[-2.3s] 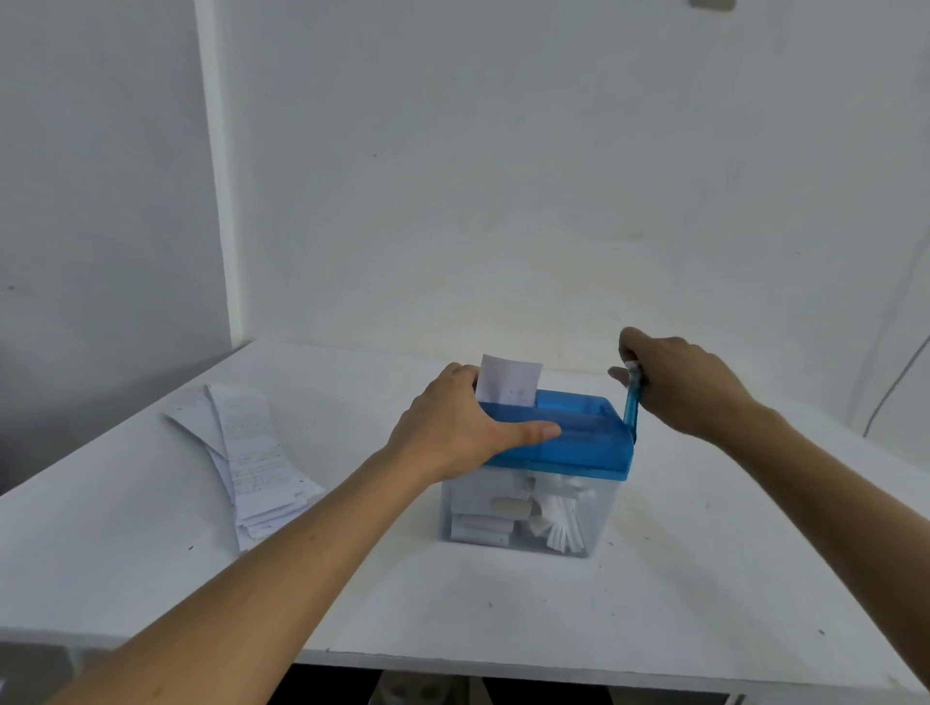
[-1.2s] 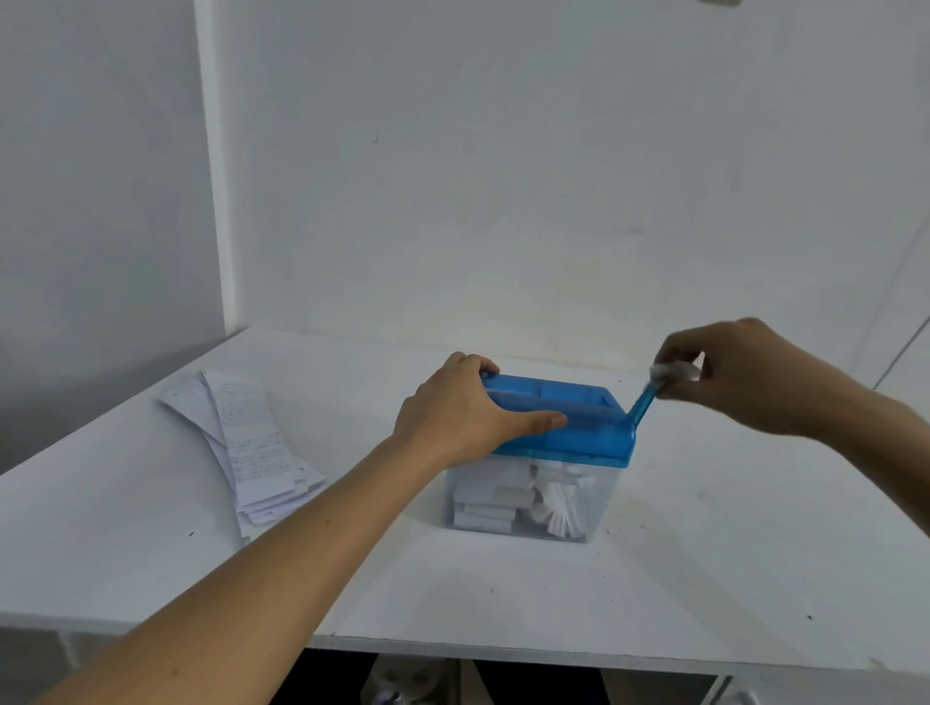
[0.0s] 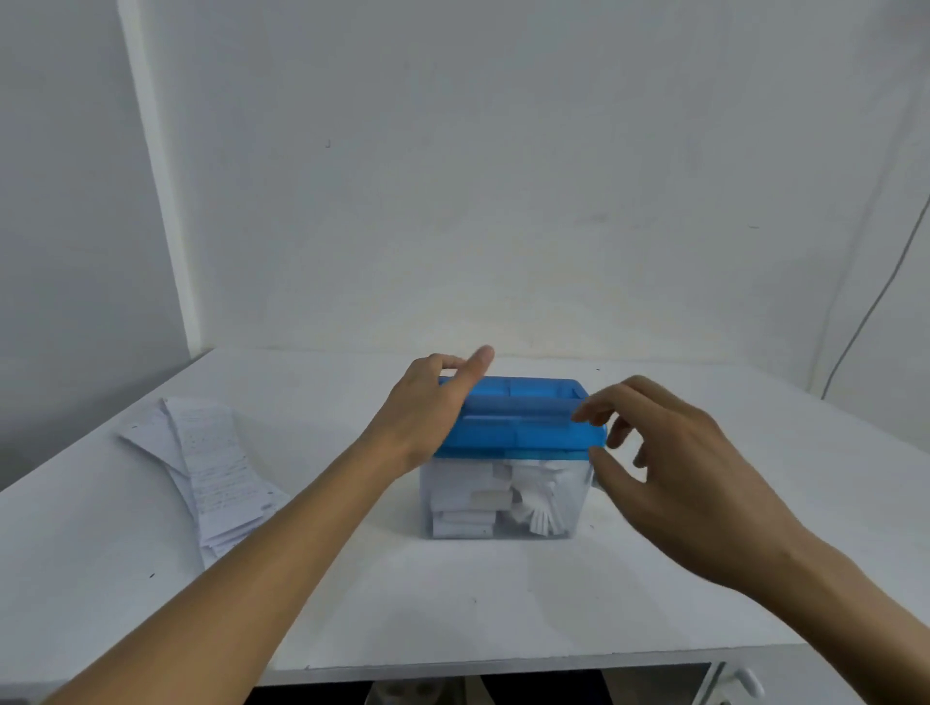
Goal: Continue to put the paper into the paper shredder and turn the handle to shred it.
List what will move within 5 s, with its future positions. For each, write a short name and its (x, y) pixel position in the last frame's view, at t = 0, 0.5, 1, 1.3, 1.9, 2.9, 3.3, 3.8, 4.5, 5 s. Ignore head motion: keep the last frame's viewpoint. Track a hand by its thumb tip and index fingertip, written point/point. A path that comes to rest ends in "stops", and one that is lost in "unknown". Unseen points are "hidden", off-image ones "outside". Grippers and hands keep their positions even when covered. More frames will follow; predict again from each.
white paper strips: (215, 464) (215, 464) (220, 460) (218, 456) (191, 388) (246, 428) (302, 292) (491, 340) (486, 348) (483, 355)
left hand: (487, 345)/(469, 356) (207, 452)/(202, 464) (222, 484)/(204, 509) (222, 487)/(197, 498) (223, 433)/(235, 456) (234, 403)/(247, 428) (310, 266)/(328, 276) (476, 343)/(483, 338) (470, 368)/(476, 350) (466, 374)/(475, 359)
right hand: (580, 453)/(566, 423) (277, 498)/(284, 482) (239, 488)/(275, 480) (258, 480)/(274, 477) (277, 435)/(275, 449) (266, 435)/(256, 449) (333, 302)/(321, 319) (506, 356)/(500, 372) (496, 362)/(493, 365) (641, 492)/(580, 418)

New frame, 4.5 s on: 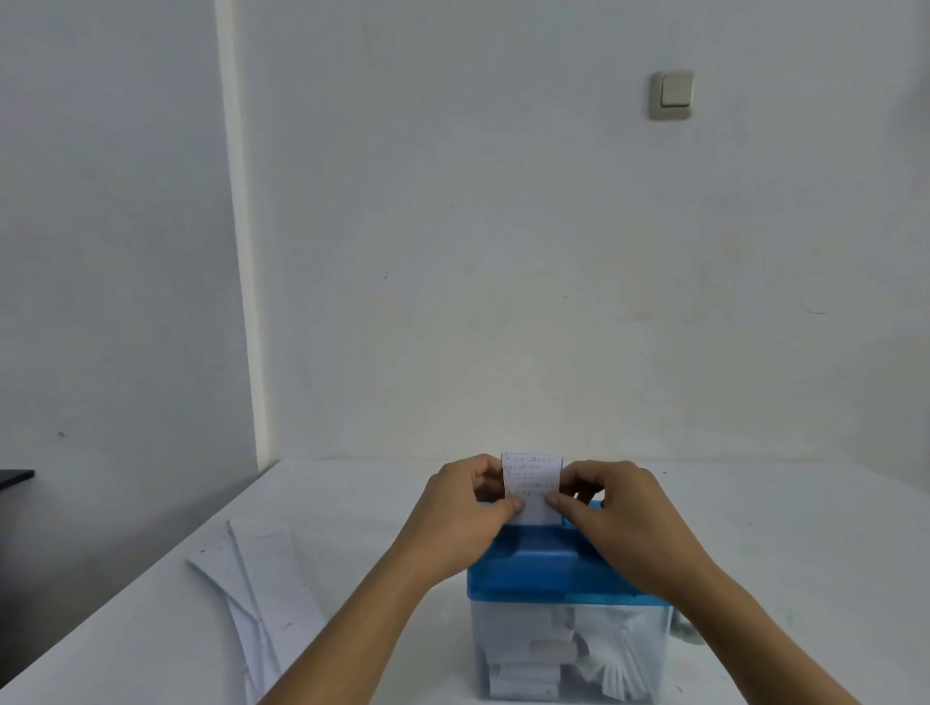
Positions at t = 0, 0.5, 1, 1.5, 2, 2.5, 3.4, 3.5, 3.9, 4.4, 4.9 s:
blue shredder crank handle with white grip: (683, 628) (683, 628) (693, 626) (672, 482) (678, 617) (692, 501) (704, 624) (709, 580) (663, 482) (676, 622) (684, 490)
white paper strips: (532, 487) (530, 491) (539, 502) (540, 518) (525, 472) stops
left hand: (520, 493)/(525, 474) (517, 498)/(525, 481) (562, 507)/(531, 487) (578, 514)/(540, 488) (595, 547)/(540, 484) (595, 555)/(533, 493) (594, 545)/(528, 482) (593, 543)/(528, 481) (591, 544)/(527, 488) (592, 543)/(529, 478) (591, 544)/(529, 480)
right hand: (546, 488)/(543, 492) (735, 646)/(645, 552) (673, 626)/(699, 649) (651, 484)/(678, 467) (678, 588)/(665, 623) (687, 499)/(684, 479) (698, 658)/(690, 637) (715, 595)/(725, 601) (672, 474)/(653, 463) (651, 638)/(646, 611) (674, 484)/(696, 476)

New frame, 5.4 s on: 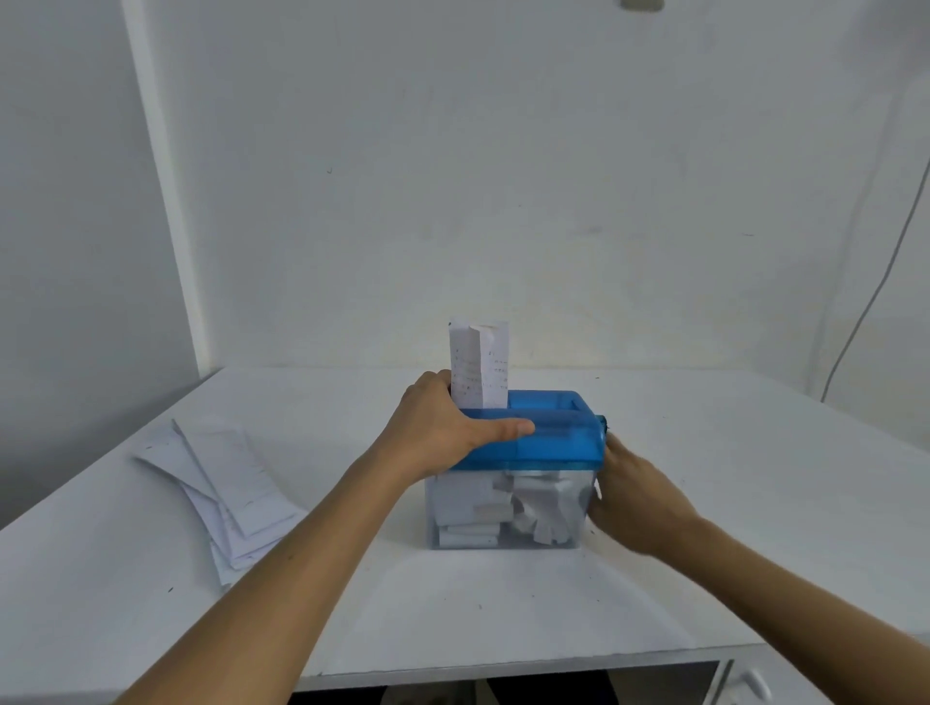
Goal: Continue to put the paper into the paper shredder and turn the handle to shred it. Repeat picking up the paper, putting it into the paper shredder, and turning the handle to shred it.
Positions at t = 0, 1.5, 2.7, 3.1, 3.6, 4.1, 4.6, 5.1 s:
blue shredder crank handle with white grip: (600, 472) (629, 448) (604, 485) stops
white paper strips: (235, 477) (235, 477) (235, 477) (235, 477) (235, 477) (237, 486) (247, 463) (265, 459)
left hand: (530, 418)/(477, 370) (530, 419)/(476, 377) (529, 417)/(474, 380) (528, 412)/(474, 379) (384, 396)/(403, 391) (210, 500)/(211, 493) (234, 489)/(221, 497) (231, 471)/(239, 500)
right hand: (582, 483)/(569, 453) (627, 461)/(628, 446) (595, 510)/(590, 482) (614, 479)/(608, 407) (405, 506)/(380, 489) (248, 494)/(290, 487) (295, 466)/(296, 465) (296, 451)/(285, 477)

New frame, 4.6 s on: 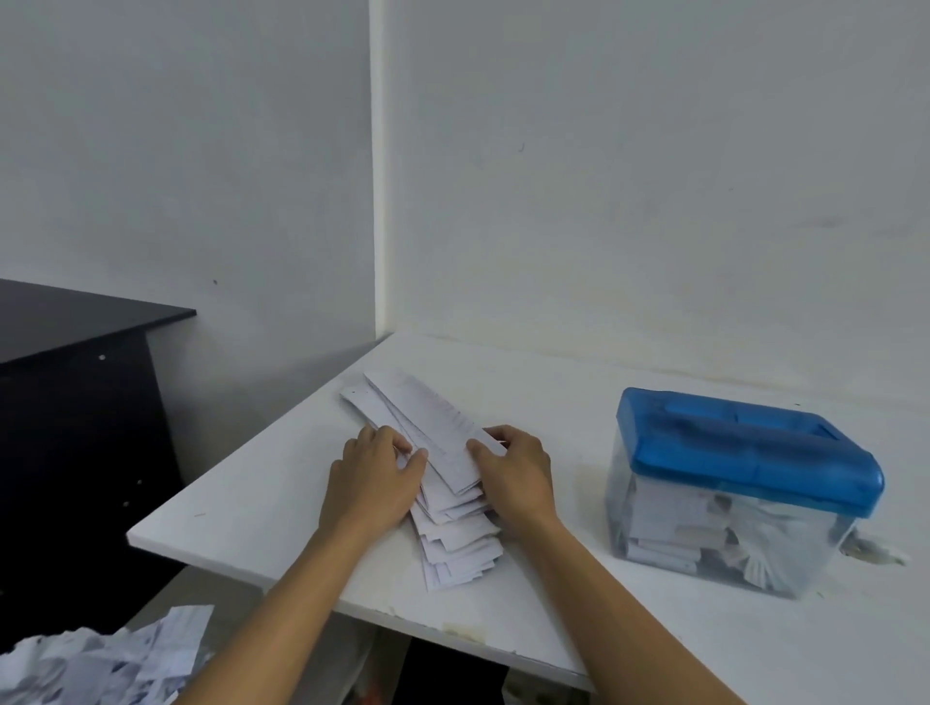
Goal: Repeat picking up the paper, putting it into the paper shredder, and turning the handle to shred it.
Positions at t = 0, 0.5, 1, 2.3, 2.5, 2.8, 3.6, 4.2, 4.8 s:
white paper strips: (432, 424) (450, 424) (447, 423) (739, 338) (743, 355) (722, 368) (734, 367) (726, 377) (726, 383)
left hand: (421, 446)/(408, 451) (422, 429)/(422, 457) (430, 411)/(435, 418) (739, 358)/(714, 341) (753, 371)/(718, 349) (723, 378)/(696, 353) (692, 350)/(691, 366) (682, 377)/(679, 375) (682, 395)/(690, 383)
right hand: (476, 437)/(475, 436) (481, 422)/(468, 445) (454, 415)/(442, 417) (732, 343)/(723, 332) (739, 352)/(731, 351) (732, 366)/(720, 362) (744, 363)/(725, 345) (723, 388)/(730, 398) (817, 376)/(801, 363)

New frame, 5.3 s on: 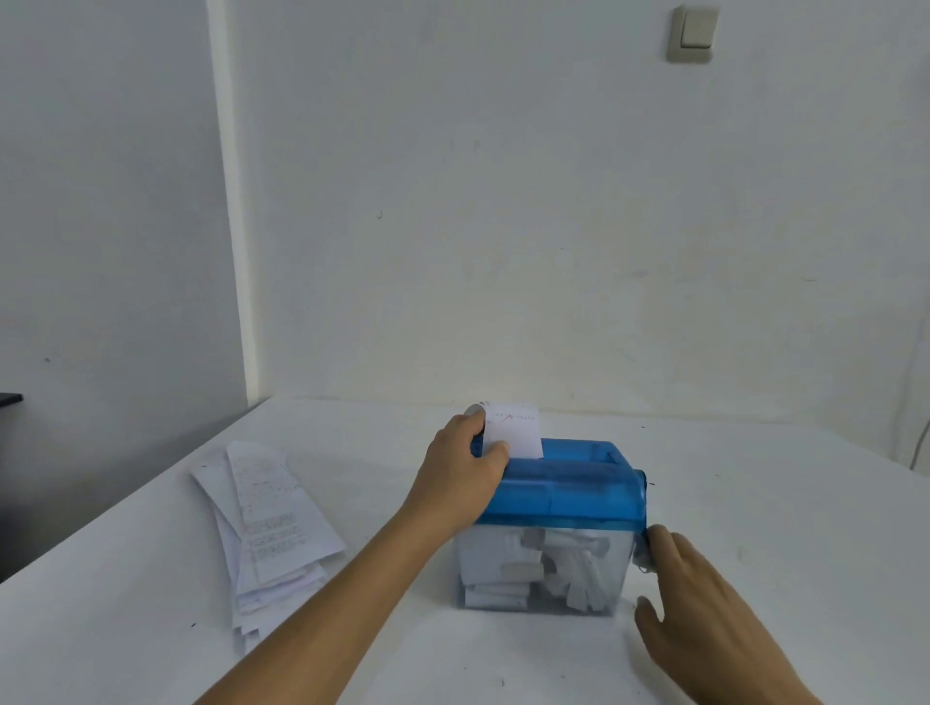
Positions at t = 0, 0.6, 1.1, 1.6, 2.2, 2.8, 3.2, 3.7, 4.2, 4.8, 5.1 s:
blue shredder crank handle with white grip: (644, 552) (655, 424) (643, 537) (675, 485) (643, 474) (680, 471) (634, 438) (668, 548) (647, 422) (657, 553) (688, 485)
white paper strips: (511, 430) (517, 435) (533, 396) stops
left hand: (496, 439)/(499, 432) (506, 438)/(497, 430) (551, 460)/(516, 428) (554, 462)/(521, 435) (558, 470)/(529, 442) (565, 470)/(525, 427) (561, 468)/(517, 426) (560, 466)/(516, 422) (559, 470)/(515, 426) (563, 466)/(518, 421) (560, 469)/(518, 431)
right hand: (630, 583)/(632, 557) (634, 407)/(657, 406) (628, 496)/(611, 513) (672, 473)/(684, 514) (623, 468)/(625, 497) (684, 451)/(675, 487) (631, 403)/(632, 429) (662, 529)/(675, 583) (648, 396)/(651, 409) (656, 524)/(664, 585) (688, 466)/(696, 508)

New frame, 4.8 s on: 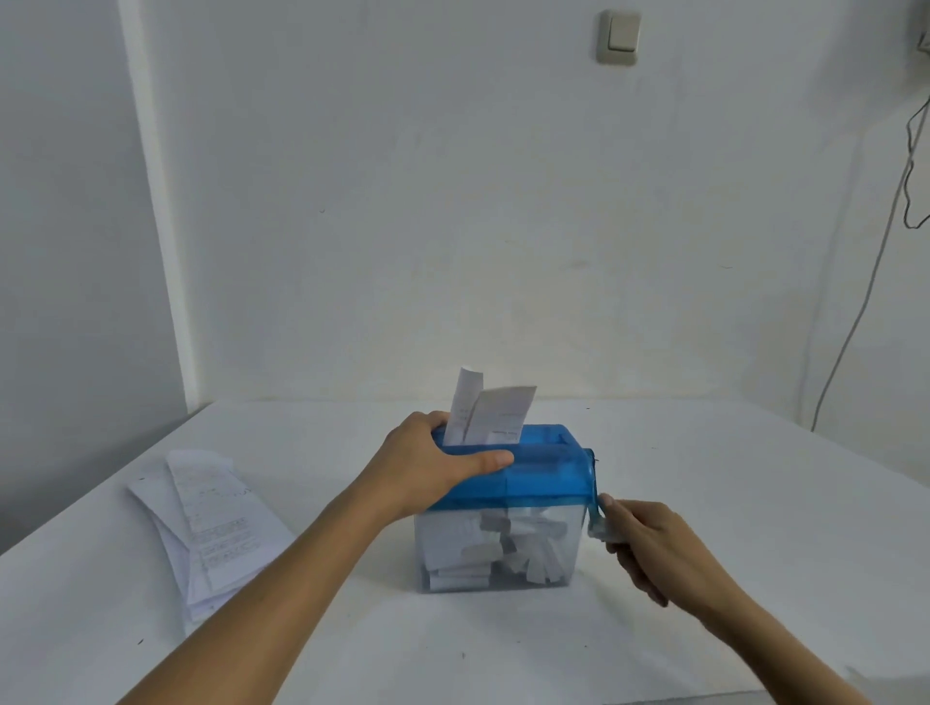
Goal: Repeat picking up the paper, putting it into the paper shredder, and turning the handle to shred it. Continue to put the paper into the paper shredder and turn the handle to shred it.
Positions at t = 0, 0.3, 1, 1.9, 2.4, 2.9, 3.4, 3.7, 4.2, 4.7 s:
blue shredder crank handle with white grip: (597, 520) (620, 456) (596, 515) (590, 410) (599, 523) stops
white paper strips: (224, 520) (224, 520) (224, 520) (224, 520) (224, 520) (224, 520) (224, 520) (214, 510) (239, 507) (247, 507)
left hand: (511, 449)/(469, 410) (509, 452)/(469, 419) (513, 455)/(470, 431) (515, 456)/(492, 443) (512, 455)/(489, 448) (448, 400)/(449, 390) (205, 504)/(212, 491) (201, 542)/(204, 537) (206, 543)/(200, 529) (202, 540)/(213, 521)
right hand: (597, 495)/(606, 549) (620, 439)/(629, 477) (580, 484)/(570, 513) (588, 371)/(586, 398) (598, 504)/(601, 543) (596, 436)/(586, 410) (296, 533)/(281, 525) (213, 544)/(268, 516) (271, 527)/(276, 534) (267, 539)/(275, 525)

